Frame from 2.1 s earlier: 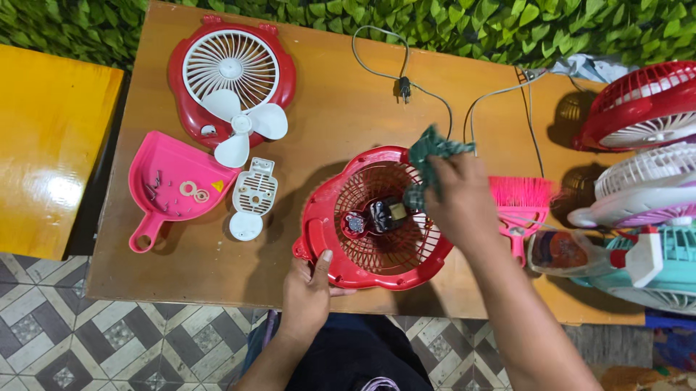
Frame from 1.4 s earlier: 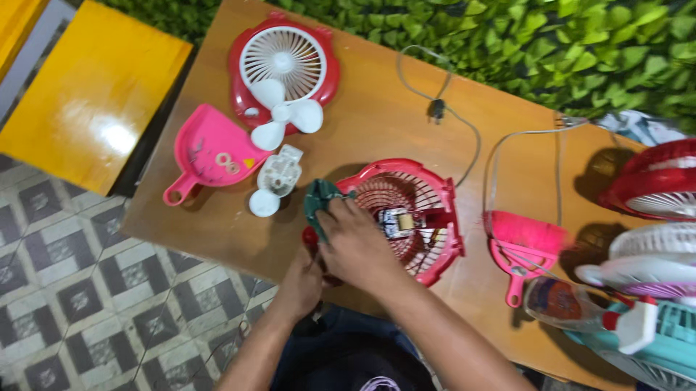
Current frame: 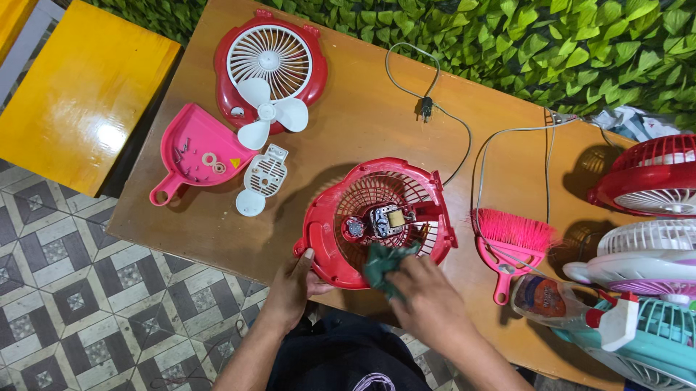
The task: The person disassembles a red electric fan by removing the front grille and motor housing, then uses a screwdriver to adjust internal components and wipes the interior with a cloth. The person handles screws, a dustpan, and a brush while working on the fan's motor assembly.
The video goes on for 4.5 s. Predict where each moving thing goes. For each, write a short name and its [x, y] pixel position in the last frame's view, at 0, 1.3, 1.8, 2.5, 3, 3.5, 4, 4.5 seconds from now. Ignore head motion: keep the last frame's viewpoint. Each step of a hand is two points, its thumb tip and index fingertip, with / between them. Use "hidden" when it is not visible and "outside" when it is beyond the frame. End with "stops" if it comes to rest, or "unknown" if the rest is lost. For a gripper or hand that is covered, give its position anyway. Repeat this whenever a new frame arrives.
red fan housing with motor: [377, 224] [357, 229] [361, 225] [366, 216] [363, 213] stops
green checked cloth: [386, 266] [354, 183] [406, 174] [495, 247] [440, 247] [354, 244] [389, 246] [449, 193]
left hand: [308, 250]/[327, 251] [309, 254]/[314, 248] [304, 248]/[309, 241] [303, 235]/[309, 230] [317, 237]/[313, 232] [319, 246]/[326, 242] [316, 235]/[326, 243] [317, 235]/[326, 241]
right hand: [396, 299]/[391, 275] [368, 227]/[360, 196] [410, 202]/[416, 185] [504, 255]/[517, 234] [442, 271]/[450, 248] [370, 280]/[354, 256] [416, 277]/[401, 242] [457, 209]/[459, 181]

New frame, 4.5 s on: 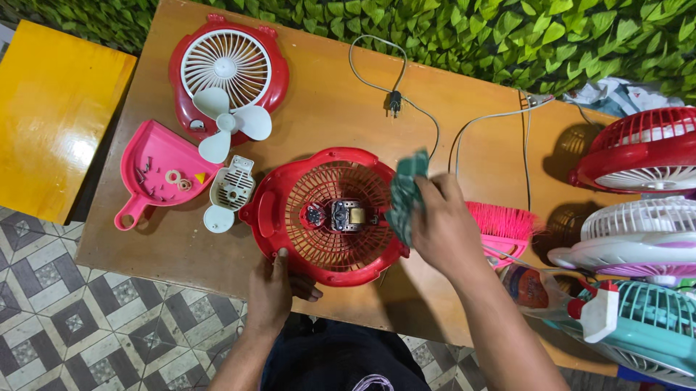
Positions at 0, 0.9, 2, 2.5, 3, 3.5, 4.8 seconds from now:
green checked cloth: [407, 195] [392, 172] [268, 194] [351, 157] [428, 235] [438, 261] [438, 261]
white slotted motor cover: [231, 191] [231, 191] [231, 191] [231, 191] [231, 191] [231, 191] [210, 192]
left hand: [281, 249]/[293, 253] [277, 245]/[290, 248] [281, 261]/[289, 256] [278, 261]/[288, 254] [287, 243]/[298, 240] [226, 252]/[218, 243] [211, 243]/[196, 220]
right hand: [417, 211]/[416, 182] [384, 194]/[386, 175] [274, 208]/[270, 193] [351, 173]/[349, 152] [421, 250]/[434, 228] [401, 287]/[407, 272] [377, 277]/[383, 271]

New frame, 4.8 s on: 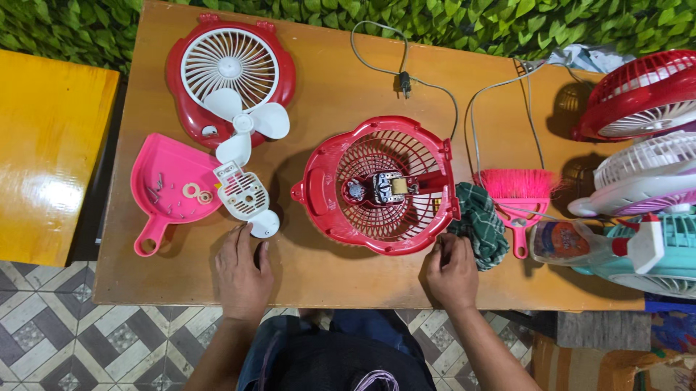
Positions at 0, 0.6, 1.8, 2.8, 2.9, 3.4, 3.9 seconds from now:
white slotted motor cover: [245, 198] [243, 198] [273, 226] [297, 266] [332, 262] [420, 193] [390, 188]
left hand: [265, 245]/[247, 224] [267, 248]/[243, 224] [290, 260]/[270, 232] [280, 293]/[267, 264] [305, 259]/[308, 268] [298, 210]/[305, 198] [286, 253]/[289, 254]
right hand: [437, 246]/[442, 239] [438, 249]/[443, 242] [438, 249]/[444, 244] [445, 284]/[462, 252] [423, 300]/[438, 242] [421, 227]/[449, 173] [397, 212]/[410, 159]

